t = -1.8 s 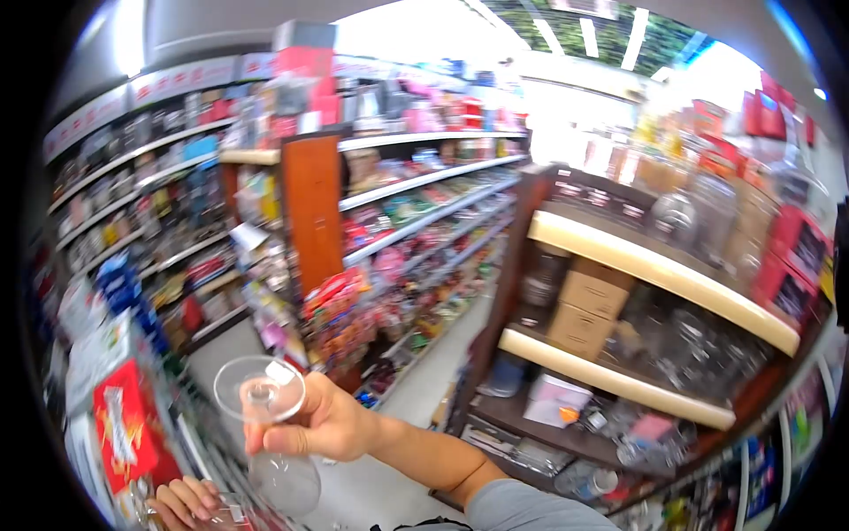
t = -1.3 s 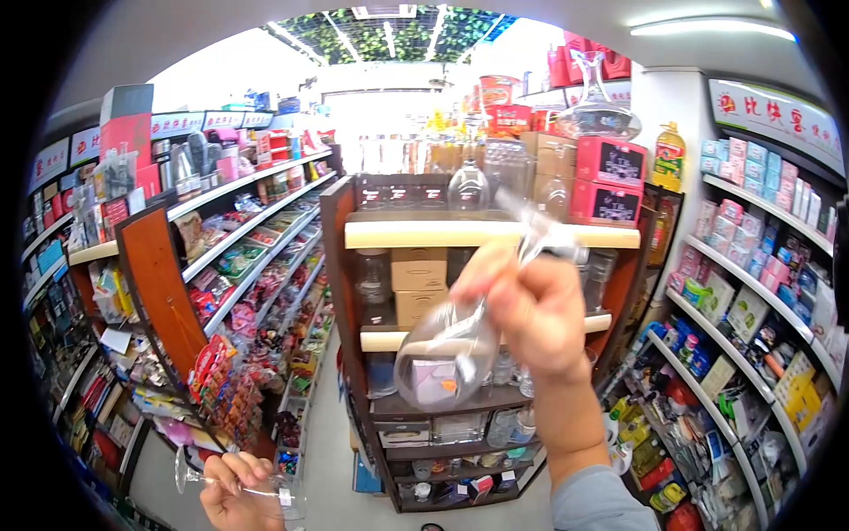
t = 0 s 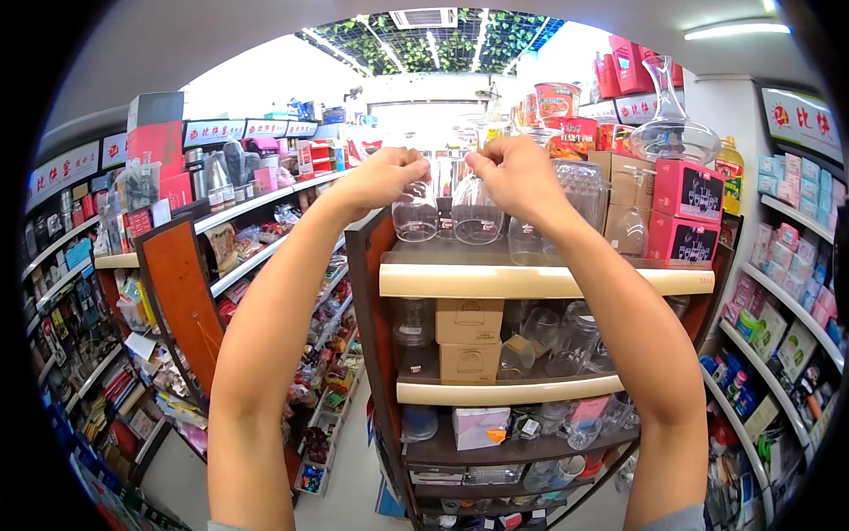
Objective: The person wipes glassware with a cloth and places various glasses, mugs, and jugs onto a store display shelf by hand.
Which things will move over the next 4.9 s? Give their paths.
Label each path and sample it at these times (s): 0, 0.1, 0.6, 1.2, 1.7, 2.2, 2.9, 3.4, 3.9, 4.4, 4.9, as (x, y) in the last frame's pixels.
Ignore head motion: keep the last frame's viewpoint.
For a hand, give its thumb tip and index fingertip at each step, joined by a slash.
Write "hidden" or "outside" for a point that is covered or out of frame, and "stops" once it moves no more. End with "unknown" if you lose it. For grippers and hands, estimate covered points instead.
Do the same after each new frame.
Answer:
clear wine glass: (475, 206) (470, 208) (458, 215) (429, 219) (425, 219) stops
small clear wine glass: (415, 210) (415, 212) (406, 227) (393, 228) stops
tall clear wine glass: (532, 231) (532, 231) (532, 231) (532, 231) (532, 231) (529, 217) (484, 209) (519, 215) (510, 217) stops
clear wine glass: (627, 223) (627, 223) (627, 223) (627, 223) (627, 223) (627, 223) (627, 223) (627, 223) (622, 217) (635, 220) (496, 186)
left hand: (428, 160)/(426, 181) (429, 169)/(426, 187) (425, 193)/(412, 204) (404, 199)/(395, 206) (396, 199)/(386, 208) (383, 194)/(383, 192) (367, 199)/(368, 199) (349, 208)/(355, 205) (344, 218)/(347, 211) (345, 223)/(351, 218) (343, 207)/(347, 207)
right hand: (470, 158)/(481, 167) (466, 163)/(480, 172) (449, 175)/(467, 183) (407, 182)/(424, 183) (424, 185)/(441, 194) (530, 173)/(545, 187) (474, 160)/(504, 157) (502, 170)/(531, 164) (607, 153)/(615, 161) (646, 180)/(648, 182) (492, 136)/(502, 140)

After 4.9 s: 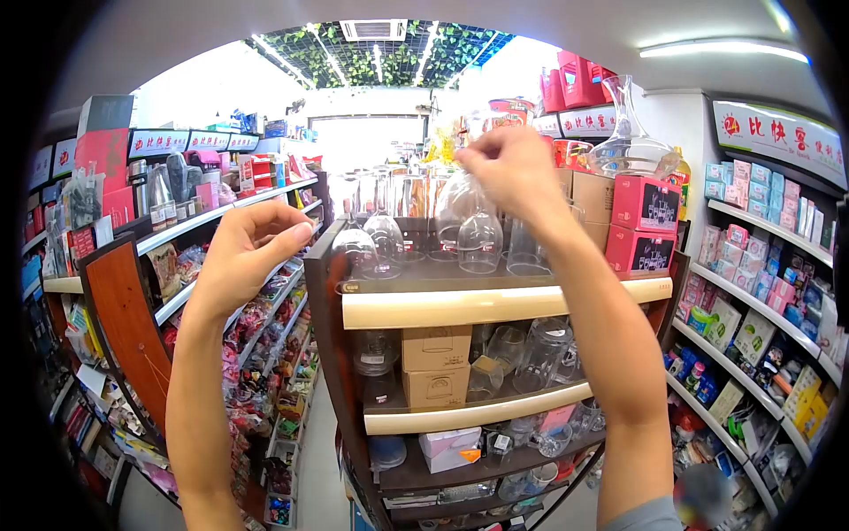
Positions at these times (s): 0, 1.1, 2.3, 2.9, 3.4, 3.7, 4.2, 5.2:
clear wine glass: (459, 206) (428, 238) hidden hidden hidden hidden hidden hidden
left hand: (305, 233)/(307, 231) (282, 265)/(287, 260) (270, 483)/(258, 473) unknown
right hand: (463, 155)/(472, 158) (410, 200)/(440, 203) outside/(450, 509) outside unknown

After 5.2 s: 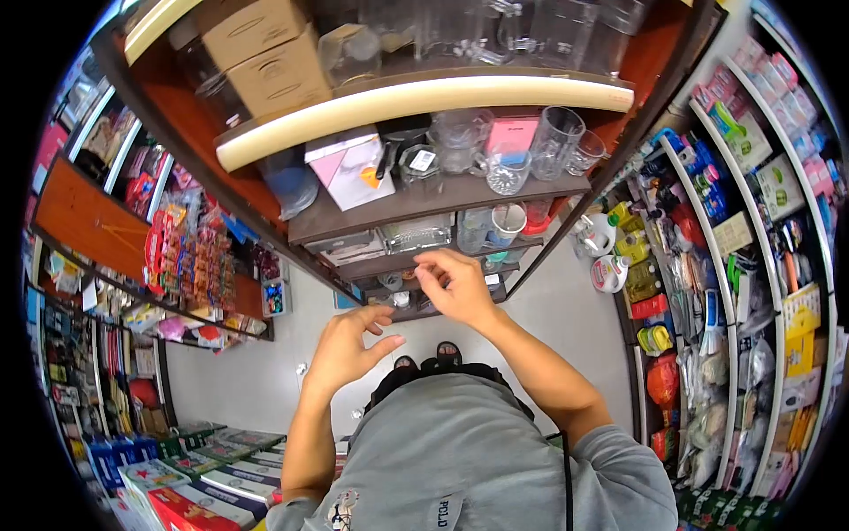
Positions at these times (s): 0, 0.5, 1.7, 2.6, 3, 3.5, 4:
glass beer mug: (448, 27) (448, 27) outside hidden outside outside outside
left hand: (400, 343)/(387, 313) (417, 356)/(412, 328) (403, 346)/(401, 318) unknown
right hand: (420, 274)/(419, 262) (500, 138)/(503, 127) outside unknown

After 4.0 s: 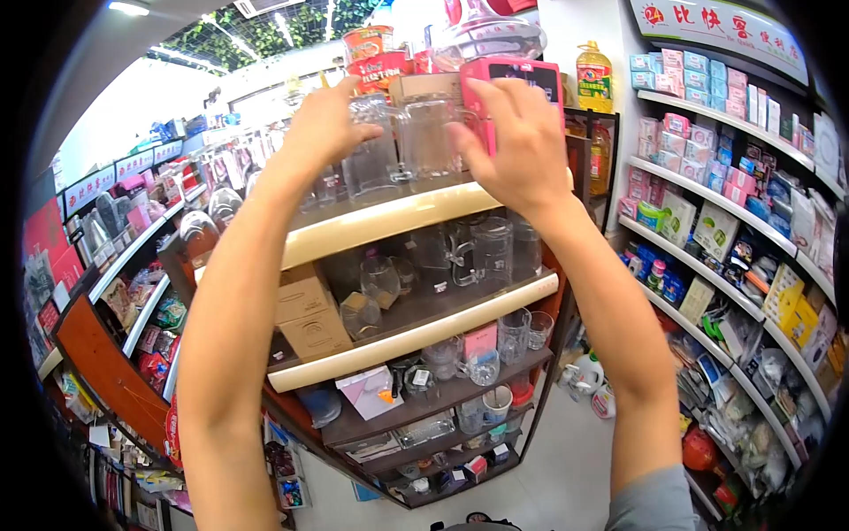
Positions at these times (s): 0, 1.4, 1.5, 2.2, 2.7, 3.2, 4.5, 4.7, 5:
glass beer mug: (491, 252) (487, 243) (490, 240) (514, 270) (562, 285) (586, 300) (578, 312) (598, 313) (565, 337)
left hand: (372, 128)/(354, 81) (463, 227)/(464, 200) (462, 224)/(463, 200) (475, 226)/(468, 189) (479, 234)/(496, 202) (502, 254)/(512, 250) (501, 293)/(511, 284) (507, 294)/(513, 280) (481, 276)/(491, 260)
right hand: (465, 137)/(478, 95) (481, 251)/(499, 228) (484, 252)/(503, 231) (507, 283)/(562, 248) (556, 303)/(620, 274) (582, 318)/(643, 292) (591, 350)/(665, 304) (593, 356)/(676, 296) (588, 390)/(641, 250)

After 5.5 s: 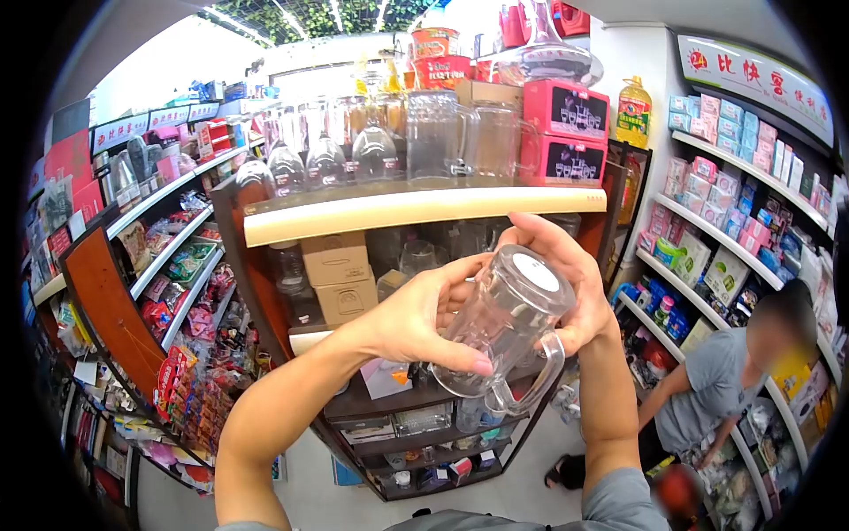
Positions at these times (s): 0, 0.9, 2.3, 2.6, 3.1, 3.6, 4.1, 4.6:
glass beer mug: (504, 323) (306, 335) (366, 101) (426, 124) (434, 138) (437, 136) (440, 139) (397, 102)
large dimpled glass jug: (434, 135) (434, 135) (506, 61) (587, 74) (616, 103) (564, 113) (531, 116) (520, 95)
left hand: (480, 376)/(502, 268) (315, 381)/(305, 303) (382, 115)/(348, 84) (436, 137)/(411, 110) (441, 154)/(418, 134) (449, 156)/(425, 132) (460, 164)/(419, 142) (410, 123)/(376, 104)
right hand: (544, 353)/(512, 215) (463, 112)/(466, 110) (562, 43)/(555, 27) (645, 59)/(642, 45) (681, 92)/(677, 75) (633, 88)/(629, 72) (593, 91)/(590, 74) (578, 73)/(574, 60)

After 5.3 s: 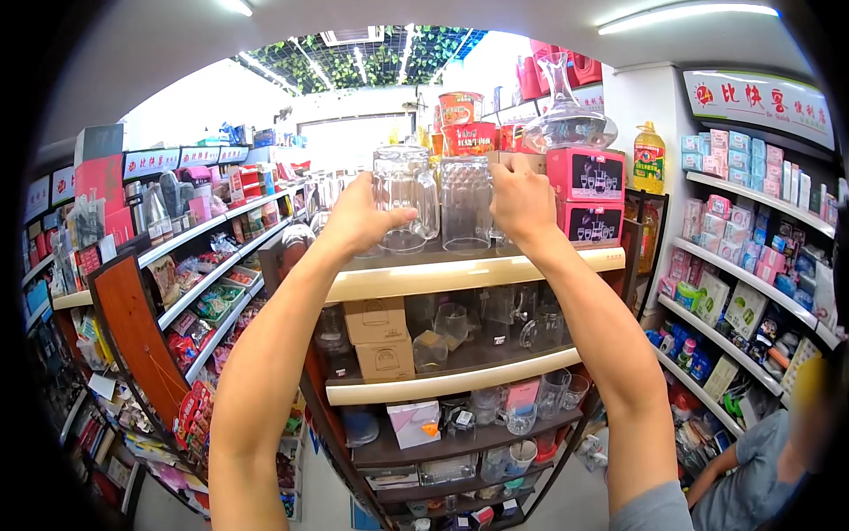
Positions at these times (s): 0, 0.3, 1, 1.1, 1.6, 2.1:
glass beer mug: (402, 198) (408, 198) (458, 205) (462, 208) (471, 211) (465, 231)
large dimpled glass jug: (467, 203) (466, 208) (566, 120) (576, 127) (535, 136) (412, 193)
left hand: (410, 214)/(380, 184) (415, 213)/(387, 186) (467, 217)/(433, 192) (472, 223)/(438, 202) (476, 224)/(442, 204) (409, 218)/(380, 190)
right hand: (503, 188)/(502, 182) (502, 188)/(499, 183) (616, 102)/(613, 90) (628, 107)/(625, 95) (591, 113)/(587, 99) (451, 167)/(447, 157)

